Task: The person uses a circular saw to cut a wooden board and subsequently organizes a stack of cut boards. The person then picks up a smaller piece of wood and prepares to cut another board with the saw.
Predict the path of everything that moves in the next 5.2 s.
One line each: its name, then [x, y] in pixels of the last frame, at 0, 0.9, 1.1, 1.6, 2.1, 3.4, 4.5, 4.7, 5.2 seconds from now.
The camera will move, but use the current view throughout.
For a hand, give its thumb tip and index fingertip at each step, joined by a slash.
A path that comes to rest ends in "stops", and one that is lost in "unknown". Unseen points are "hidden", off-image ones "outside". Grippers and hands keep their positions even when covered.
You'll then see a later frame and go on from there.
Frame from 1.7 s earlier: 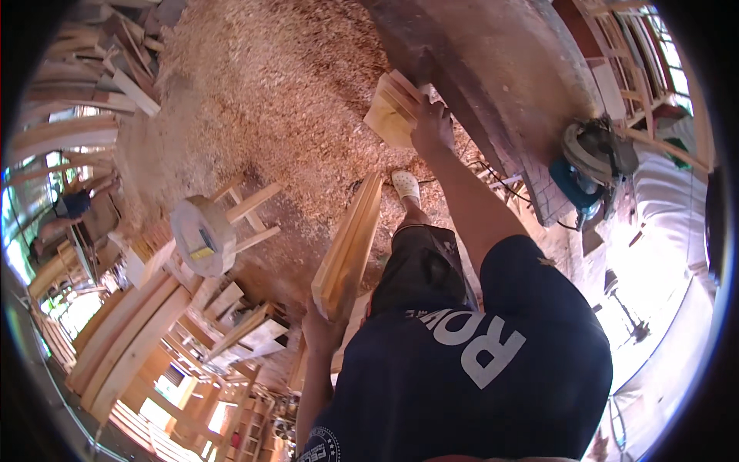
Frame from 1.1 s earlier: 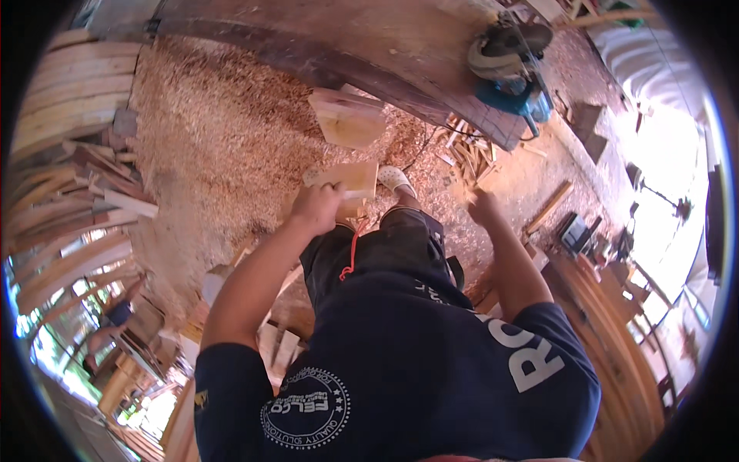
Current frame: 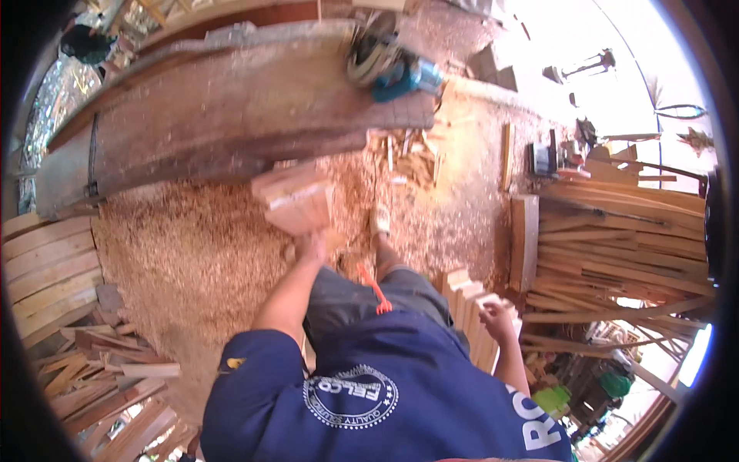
wide light wooden board: [316, 240] [382, 219] [319, 199] [257, 141] [255, 151] [383, 113] [376, 117] stops
teal circular saw: [393, 67] [393, 67] [393, 67] [393, 67] [391, 64] [514, 251] [483, 173] stops
left hand: [324, 243]/[325, 230] [274, 256]/[269, 228] [202, 223]/[207, 214] [189, 168]/[175, 146] [227, 172]/[227, 178] [355, 139]/[341, 144] [328, 90]/[308, 71] unknown
right hand: [478, 314]/[482, 308] [490, 220]/[475, 209] [441, 206]/[437, 199] [351, 161]/[346, 166] [372, 119]/[371, 112] [502, 267]/[503, 259] [480, 207]/[483, 203] stops

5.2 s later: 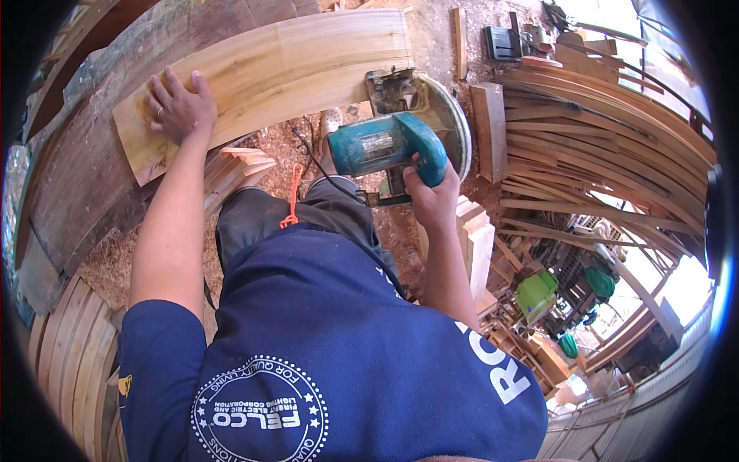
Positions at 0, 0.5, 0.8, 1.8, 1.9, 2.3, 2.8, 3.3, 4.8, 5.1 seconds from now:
teal circular saw: [402, 140] [400, 137] [398, 134] [395, 119] [395, 118] [394, 111] [391, 100] [388, 88] [382, 61] [381, 60]
right hand: [410, 171]/[413, 160] [407, 170]/[410, 160] [403, 171]/[408, 161] [402, 160]/[407, 152] [401, 158]/[407, 151] [401, 151]/[407, 140] [400, 141]/[404, 135] [397, 130]/[403, 122] [392, 104]/[398, 94] [394, 106]/[399, 97]

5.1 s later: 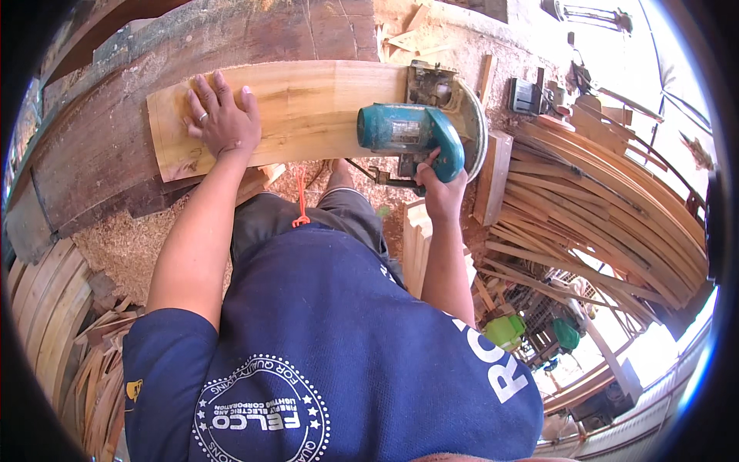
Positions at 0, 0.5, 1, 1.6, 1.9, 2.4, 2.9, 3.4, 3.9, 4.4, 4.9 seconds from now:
wide light wooden board: hidden hidden hidden hidden hidden [299, 103] [307, 95] [256, 102] [277, 105] [296, 85] [283, 92]
teal circular saw: [424, 126] [421, 143] [424, 123] [426, 113] [425, 109] [429, 150] [435, 246] [415, 263] [434, 249] [443, 225] [401, 194]
right hand: [423, 168]/[428, 161] [421, 184]/[426, 177] [423, 161]/[430, 154] [425, 150]/[431, 133] [426, 145]/[432, 125] [429, 179]/[434, 162] [439, 254]/[440, 243] [420, 264]/[421, 261] [440, 252]/[442, 244] [445, 240]/[446, 229] [406, 218]/[410, 205]

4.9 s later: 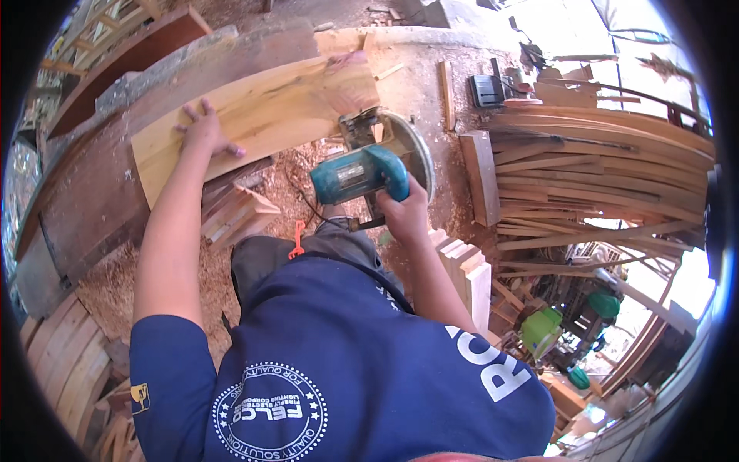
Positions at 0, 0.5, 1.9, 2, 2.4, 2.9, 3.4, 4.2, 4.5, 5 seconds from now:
teal circular saw: [372, 171] [368, 164] [365, 161] [364, 161] [366, 162] [366, 159] [364, 154] [362, 144] [359, 139] [357, 129]
right hand: [383, 191]/[384, 180] [378, 186]/[382, 174] [376, 187]/[379, 177] [375, 187]/[378, 178] [375, 190]/[381, 181] [375, 190]/[380, 180] [375, 184]/[378, 176] [374, 176]/[377, 167] [372, 170]/[375, 163] [370, 160]/[373, 152]

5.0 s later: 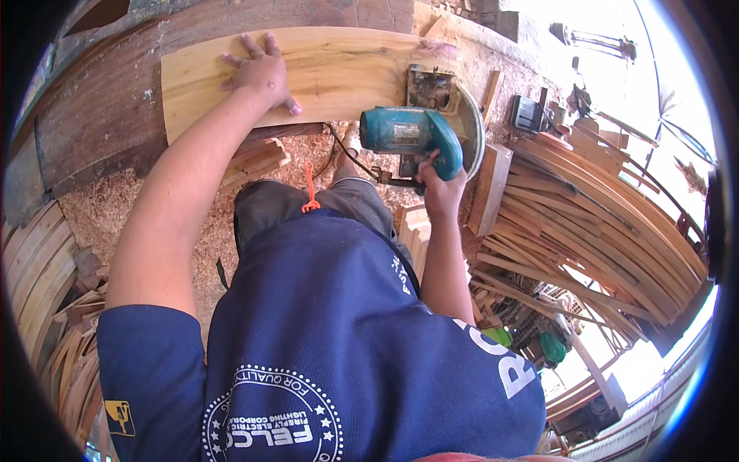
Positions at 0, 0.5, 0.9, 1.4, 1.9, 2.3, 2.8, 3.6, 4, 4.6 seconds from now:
teal circular saw: [423, 128] [423, 115] [424, 107] [425, 103] [425, 92] [426, 89] [427, 84] [427, 76] [427, 71] [429, 89]
right hand: [424, 164]/[429, 157] [426, 151]/[431, 143] [428, 141]/[433, 135] [428, 136]/[434, 129] [428, 125]/[434, 118] [429, 123]/[436, 116] [431, 116]/[436, 108] [432, 109]/[437, 99] [433, 101]/[436, 89] [433, 111]/[438, 100]

